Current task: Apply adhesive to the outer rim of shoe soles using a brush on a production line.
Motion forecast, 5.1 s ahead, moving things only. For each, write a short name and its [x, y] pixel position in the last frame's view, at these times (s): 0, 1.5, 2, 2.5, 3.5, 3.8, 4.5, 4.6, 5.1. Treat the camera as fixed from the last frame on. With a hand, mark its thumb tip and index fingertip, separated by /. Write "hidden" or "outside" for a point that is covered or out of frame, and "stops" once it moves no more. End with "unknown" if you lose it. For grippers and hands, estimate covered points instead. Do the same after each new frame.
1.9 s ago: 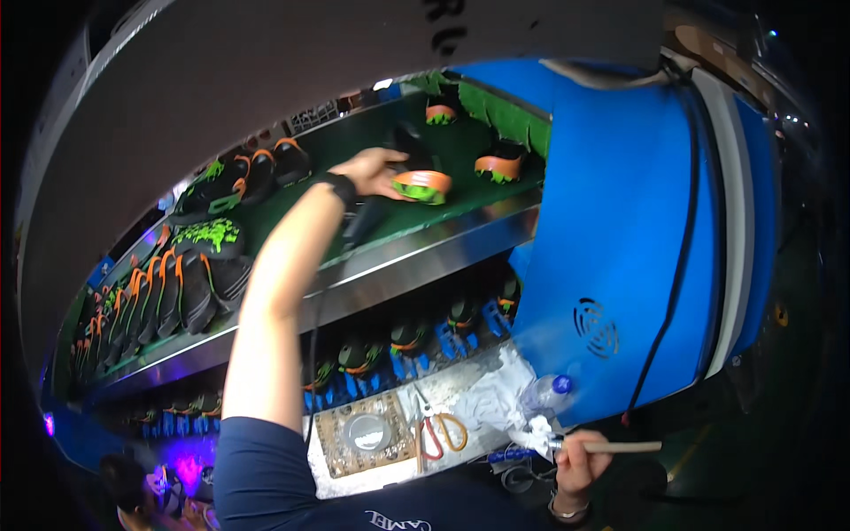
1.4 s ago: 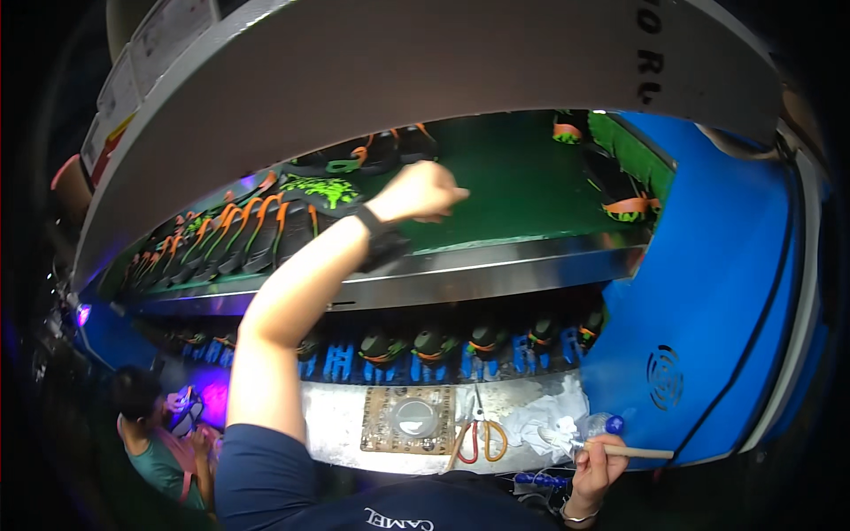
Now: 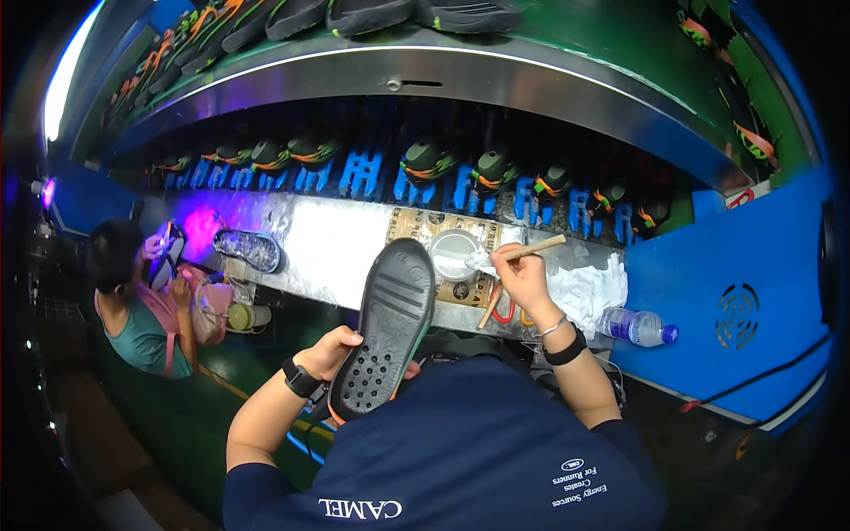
wooden-handled glue brush: [521, 251] [553, 260] [551, 268] [628, 183] [686, 394] [697, 318] [519, 274] [523, 261] [498, 251]
black shoe sole with orange heel: [385, 329] [432, 78] [415, 143] [445, 170] hidden hidden hidden hidden hidden
black shoe sole with orange heel: hidden hidden hidden hidden hidden outside [423, 332] [391, 312] [325, 289]
left hand: [360, 336]/[409, 341] [408, 230]/[383, 93] [416, 206]/[427, 138] [441, 223]/[461, 163] outside outside [411, 281]/[468, 312] [378, 258]/[433, 267] [321, 239]/[358, 243]
right hand: [494, 255]/[495, 257] [502, 266]/[504, 259] [496, 262]/[495, 262] [568, 157]/[567, 156] [682, 367]/[683, 361] [689, 293]/[689, 277] [486, 275]/[490, 244] [503, 254]/[499, 229] [479, 253]/[481, 252]

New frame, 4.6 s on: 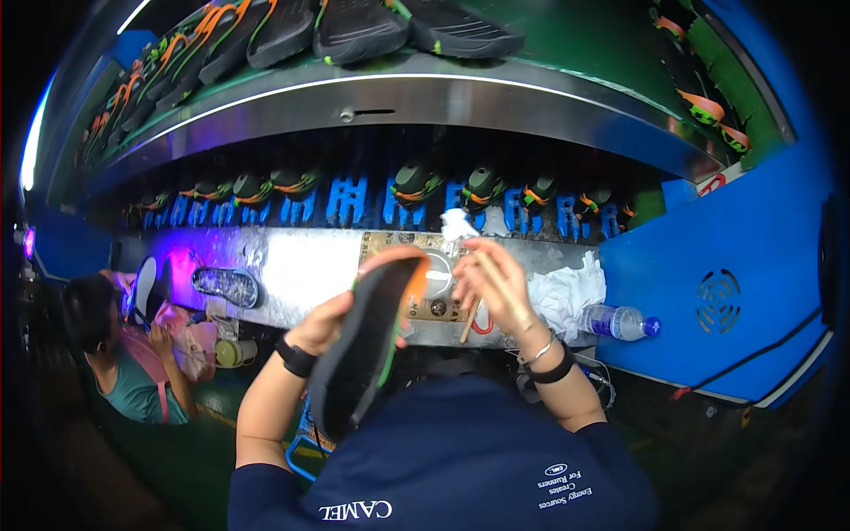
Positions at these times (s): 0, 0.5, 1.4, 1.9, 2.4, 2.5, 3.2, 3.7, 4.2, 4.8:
wooden-handled glue brush: [489, 273] [467, 263] [491, 246] [510, 243] [497, 274] [501, 270] [518, 320] [655, 322] [654, 373] [655, 370]
black shoe sole with orange heel: [365, 339] [301, 321] [341, 330] [367, 327] [373, 322] [372, 324] [383, 316] [420, 202] hidden hidden
left hand: [345, 288]/[402, 289] [292, 273]/[327, 273] [347, 254]/[380, 264] [371, 254]/[392, 240] [372, 248]/[384, 226] [370, 250]/[383, 226] [391, 242]/[392, 209] [438, 37]/[459, 45] outside outside
right hand: [468, 270]/[462, 245] [448, 268]/[450, 266] [449, 249]/[447, 239] [469, 246]/[466, 237] [449, 288]/[447, 281] [450, 289]/[449, 282] [465, 326]/[466, 320] [639, 317]/[635, 301] [635, 355]/[632, 350] [635, 353]/[634, 345]

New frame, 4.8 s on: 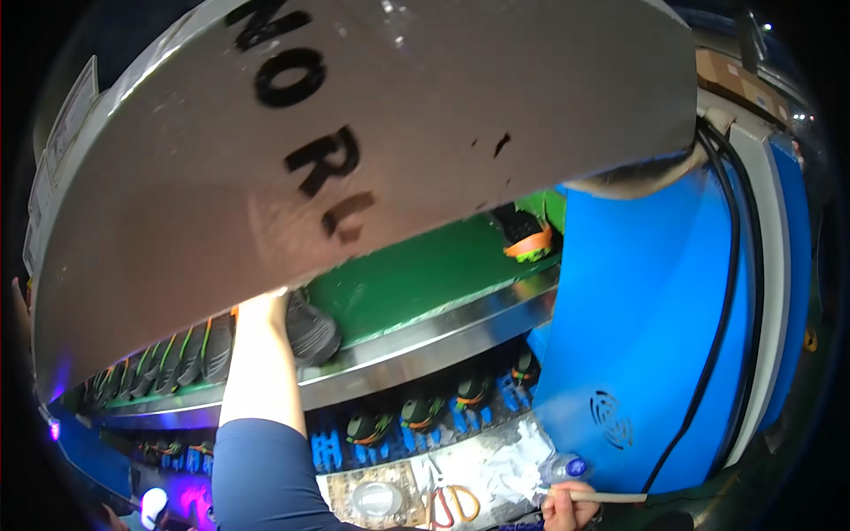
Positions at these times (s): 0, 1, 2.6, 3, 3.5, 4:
wooden-handled glue brush: [594, 496] [413, 475] [383, 482] [374, 506] outside [364, 494]
black shoe sole with orange heel: hidden outside outside outside [307, 529] outside
left hand: [294, 267]/[291, 260] outside [289, 510]/[312, 487] [292, 504]/[306, 477] [290, 498]/[296, 468] [292, 506]/[295, 469]
right hand: [559, 498]/[555, 492] [396, 487]/[401, 486] [360, 491]/[358, 488] [350, 515]/[348, 512] outside [342, 501]/[339, 499]

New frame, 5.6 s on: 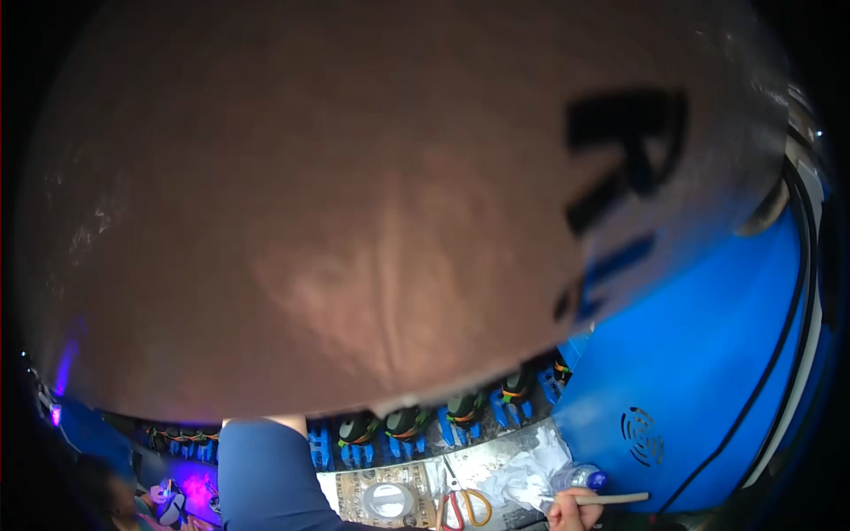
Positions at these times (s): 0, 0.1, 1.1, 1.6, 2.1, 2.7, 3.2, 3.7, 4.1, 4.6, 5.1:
wooden-handled glue brush: [598, 499] [593, 493] [473, 510] [398, 500] [424, 477] [409, 479] [371, 503] [386, 504] [386, 494] [373, 524] [371, 530]
black shoe sole with orange heel: hidden hidden [350, 514] outside [290, 525] outside outside outside outside outside outside
left hand: [338, 257]/[330, 254] [334, 255]/[327, 251] outside outside [270, 504]/[304, 506] [285, 519]/[309, 524] [292, 523]/[321, 528] [290, 520]/[316, 507] [296, 517]/[320, 500] [294, 505]/[303, 479] [291, 501]/[299, 472]
right hand: [562, 499]/[566, 487] [559, 494]/[562, 484] [445, 517]/[446, 492] [384, 505]/[370, 490] [400, 482]/[402, 482] [383, 492]/[383, 489] [346, 506]/[341, 502] [360, 512]/[358, 510] [358, 498]/[356, 495] outside outside

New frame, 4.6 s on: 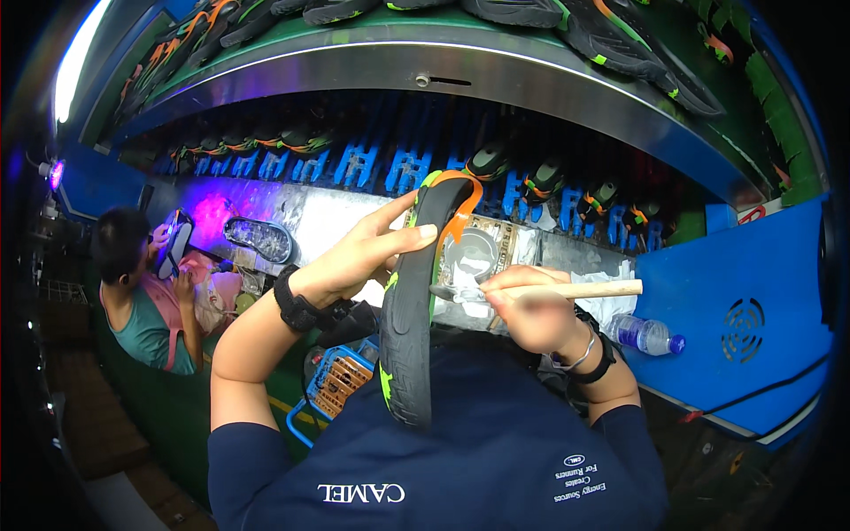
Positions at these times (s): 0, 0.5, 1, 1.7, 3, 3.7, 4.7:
wooden-handled glue brush: [551, 289] [557, 300] [605, 268] [681, 372] [599, 298] [535, 253] [536, 243]
black shoe sole with orange heel: [417, 295] [416, 288] [441, 270] hidden hidden hidden hidden
black shoe sole with orange heel: hidden hidden hidden hidden [501, 285] [382, 291] [401, 301]
left hand: [429, 230]/[427, 196] [432, 222]/[426, 183] [476, 202]/[469, 176] outside [407, 252]/[413, 236] [377, 256]/[416, 273] [410, 244]/[434, 264]
right hand: [490, 295]/[489, 293] [498, 315]/[492, 309] [572, 263]/[565, 253] [667, 349]/[663, 341] [570, 288]/[587, 256] [509, 255]/[506, 255] [501, 244]/[500, 236]

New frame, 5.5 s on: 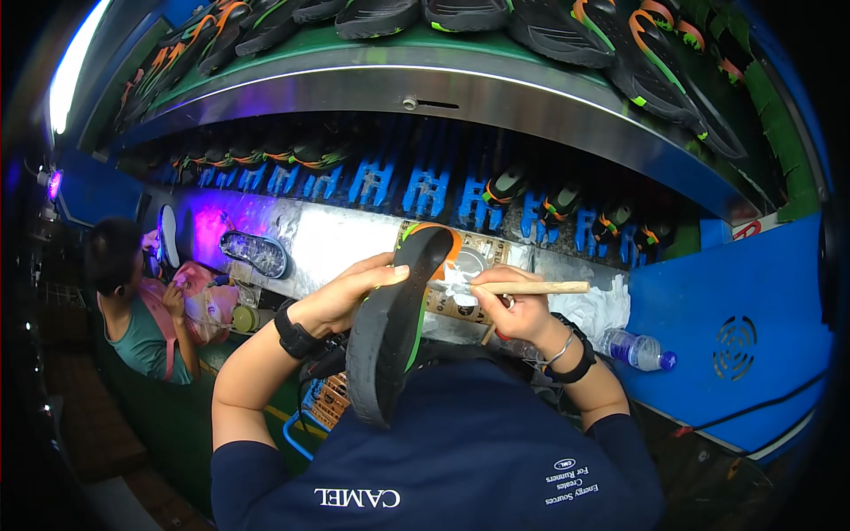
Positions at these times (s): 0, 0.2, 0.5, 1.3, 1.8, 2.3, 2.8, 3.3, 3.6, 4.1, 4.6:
wooden-handled glue brush: [518, 287] [534, 266] [520, 274] [549, 271] [612, 298] [658, 383] [664, 378] [661, 338] [622, 321] [502, 249] [508, 267]
black shoe sole with orange heel: [394, 323] [394, 325] [398, 317] [392, 300] [400, 267] hidden hidden hidden hidden hidden hidden
black shoe sole with orange heel: hidden hidden hidden hidden hidden hidden hidden outside [510, 295] [402, 346] [355, 318]
left hand: [407, 266]/[426, 266] [409, 270]/[423, 262] [409, 264]/[410, 242] [411, 251]/[413, 225] [441, 175]/[456, 177] outside outside outside [391, 243]/[416, 219] [406, 305]/[446, 339] [348, 278]/[388, 288]
right hand: [478, 289]/[478, 282] [493, 267]/[494, 261] [480, 276]/[479, 270] [501, 279]/[498, 269] [587, 294]/[581, 283] [644, 364]/[640, 360] [652, 354]/[652, 349] [641, 322]/[635, 313] [616, 315]/[606, 289] [503, 257]/[489, 241] [490, 271]/[491, 269]

